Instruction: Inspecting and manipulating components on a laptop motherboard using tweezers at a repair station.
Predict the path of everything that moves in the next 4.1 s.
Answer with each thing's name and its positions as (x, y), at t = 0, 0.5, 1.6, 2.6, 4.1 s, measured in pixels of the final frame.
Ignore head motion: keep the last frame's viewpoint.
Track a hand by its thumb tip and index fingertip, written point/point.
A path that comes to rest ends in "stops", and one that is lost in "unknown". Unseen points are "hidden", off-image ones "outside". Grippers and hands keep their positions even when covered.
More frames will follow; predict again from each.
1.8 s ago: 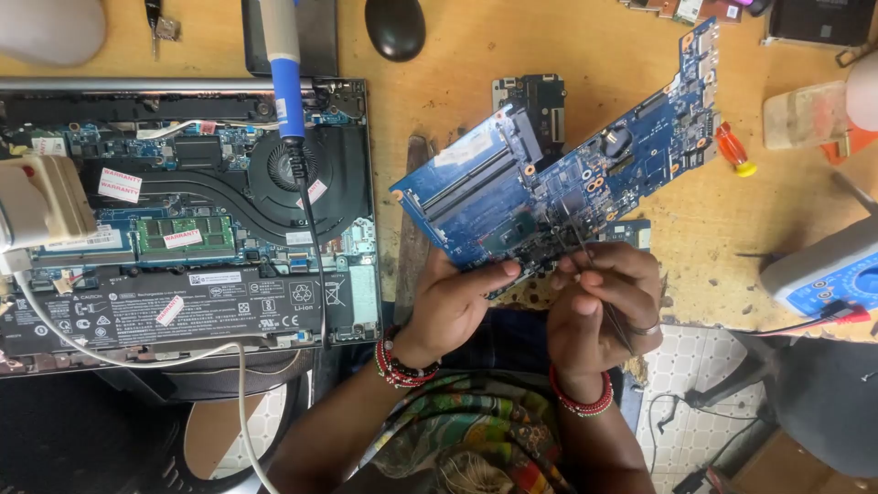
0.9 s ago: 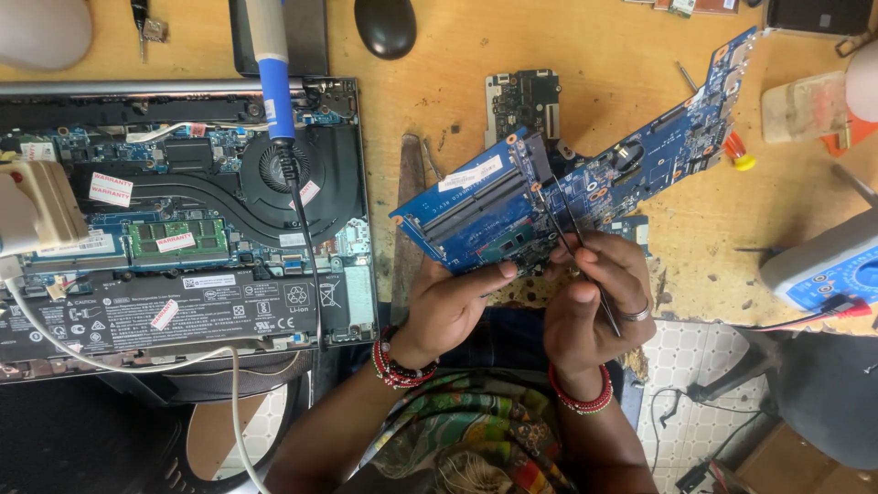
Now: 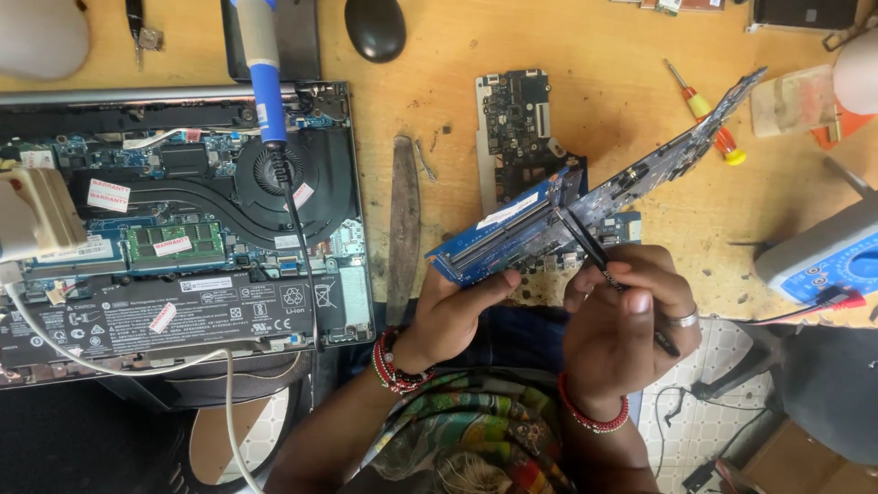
left hand: (516, 287)/(514, 239) (512, 284)/(500, 219) (516, 283)/(494, 214) (517, 283)/(494, 213) (507, 275)/(483, 203)
right hand: (642, 295)/(614, 278) (633, 300)/(611, 279) (605, 300)/(590, 279) (611, 303)/(598, 279) (623, 292)/(640, 271)

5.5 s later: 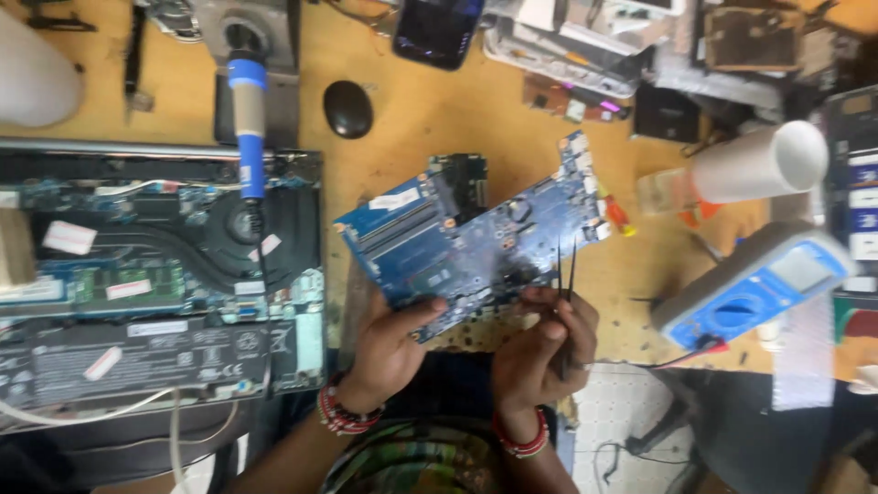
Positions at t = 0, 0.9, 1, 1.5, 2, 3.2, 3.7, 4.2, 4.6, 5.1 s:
blue laptop motherboard: (477, 247) (469, 244) (469, 241) (461, 238) (477, 273) (455, 261) (434, 252) (443, 254) (451, 261) (453, 264)
black tweezers: (565, 305) (558, 306) (559, 315) (565, 299) (593, 325) (566, 320) (546, 321) (540, 317) (548, 318) (533, 314)
left hand: (431, 319)/(440, 302) (434, 306)/(401, 243) (435, 305)/(407, 252) (446, 311)/(441, 300) (421, 317)/(412, 259) (430, 328)/(385, 252) (412, 324)/(373, 257) (423, 331)/(408, 282) (427, 332)/(406, 275) (429, 332)/(399, 264)
right hand: (558, 330)/(560, 310) (539, 313)/(562, 299) (531, 319)/(561, 311) (553, 317)/(568, 287) (566, 333)/(596, 309) (558, 333)/(571, 307) (535, 342)/(556, 317) (533, 330)/(546, 322) (534, 336)/(535, 319) (531, 331)/(544, 312)

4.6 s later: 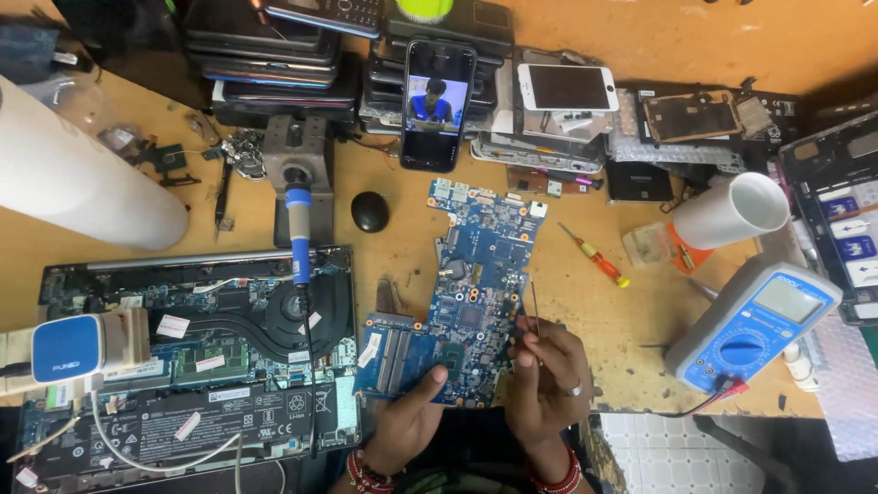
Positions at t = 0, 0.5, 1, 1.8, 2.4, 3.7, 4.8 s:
blue laptop motherboard: (460, 305) (460, 305) (453, 297) (441, 302) stops
black tweezers: (538, 336) (530, 338) (523, 338) (509, 320) (503, 312) (493, 313) (500, 310)
left hand: (442, 367)/(424, 321) (442, 364)/(416, 311) (438, 365)/(401, 315) (420, 369)/(406, 340) (418, 370)/(390, 331) (426, 371)/(425, 346) (426, 373)/(408, 333)
right hand: (528, 353)/(527, 338) (530, 354)/(540, 335) (520, 347)/(529, 330) (521, 329)/(517, 317) (524, 336)/(510, 320) (516, 336)/(502, 322) (515, 333)/(506, 321)

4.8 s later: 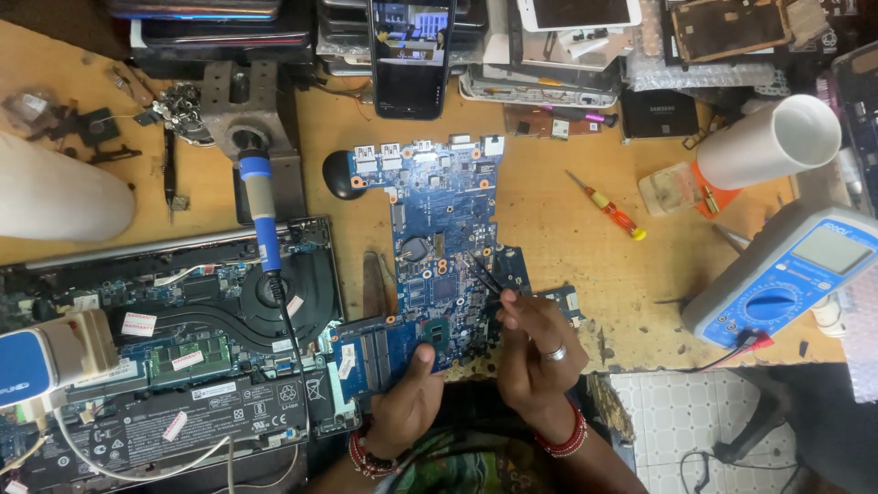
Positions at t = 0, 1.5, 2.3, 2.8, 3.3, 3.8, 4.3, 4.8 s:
left hand: (423, 351)/(402, 307) (415, 352)/(428, 334) (427, 351)/(412, 310) (425, 350)/(421, 314) (427, 353)/(430, 316) (428, 352)/(436, 333) (428, 351)/(430, 327) (425, 352)/(407, 380)

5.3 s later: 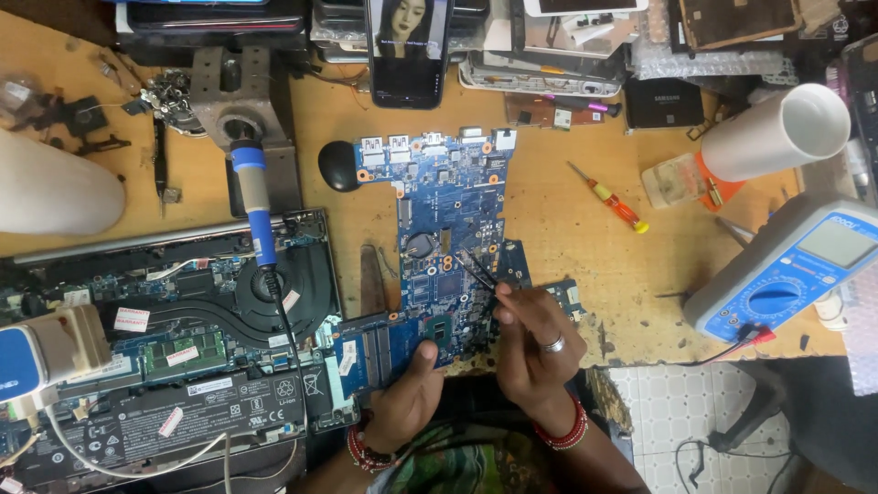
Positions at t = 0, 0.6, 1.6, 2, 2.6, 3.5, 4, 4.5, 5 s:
blue laptop motherboard: (438, 270) (438, 270) (437, 270) (435, 268) (447, 269) (509, 328) (514, 336) (515, 341) (521, 352)
black tweezers: (495, 285) (495, 286) (501, 287) (524, 288) (586, 275) hidden hidden hidden (562, 220)
left hand: (428, 348)/(440, 329) (430, 348)/(408, 382) (424, 347)/(408, 376) (425, 344)/(420, 335) (444, 362)/(426, 317) (500, 433)/(510, 414) (491, 456)/(511, 429) (495, 466)/(514, 438) (492, 480)/(520, 454)
right hand: (507, 305)/(501, 292) (508, 308)/(501, 292) (515, 311)/(509, 296) (537, 324)/(537, 304) (575, 306)/(602, 271) (565, 300)/(572, 279) (558, 297)/(565, 273) (539, 293)/(542, 274) (544, 290)/(548, 254)

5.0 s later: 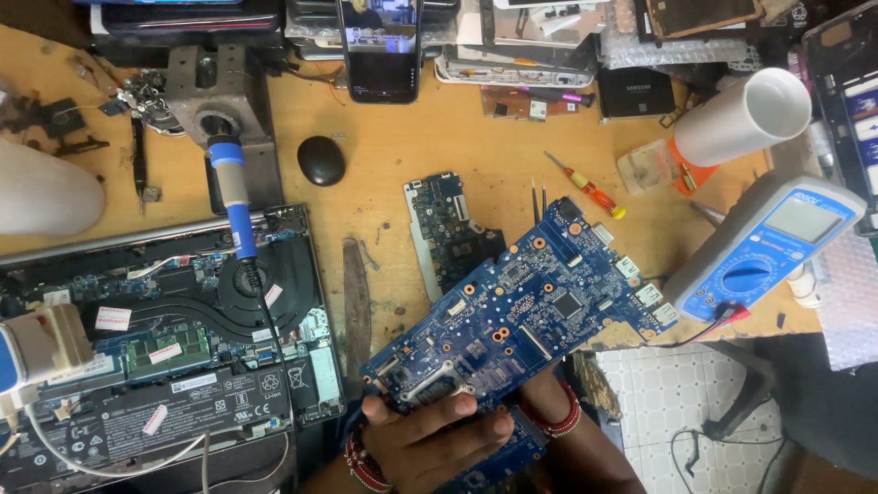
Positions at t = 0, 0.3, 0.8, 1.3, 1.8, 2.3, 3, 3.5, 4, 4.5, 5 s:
blue laptop motherboard: (505, 333) (515, 346) (522, 373) (527, 370) (525, 369) (521, 367) (518, 336) (521, 330) (516, 331) (495, 295) (386, 256)
black tweezers: (539, 203) (534, 225) (531, 258) (533, 259) (530, 258) (524, 255) (534, 241) (545, 226) (543, 225) (515, 221) (585, 248)
left hand: (479, 456)/(506, 430) (499, 463)/(517, 440) outside/(529, 466) outside/(531, 465) (497, 488)/(523, 441) (485, 491)/(518, 436) (421, 352)/(350, 319) (419, 338)/(389, 286) (415, 347)/(420, 300) (418, 351)/(430, 316) (343, 330)/(341, 317)
right hand: (525, 272)/(526, 237) (520, 278)/(519, 238) (544, 309)/(548, 261) (544, 315)/(549, 263) (540, 302)/(546, 261) (531, 298)/(534, 256) (456, 259)/(453, 221) (483, 263)/(484, 228) (529, 265)/(532, 226) (530, 268)/(532, 242) (584, 289)/(589, 260)

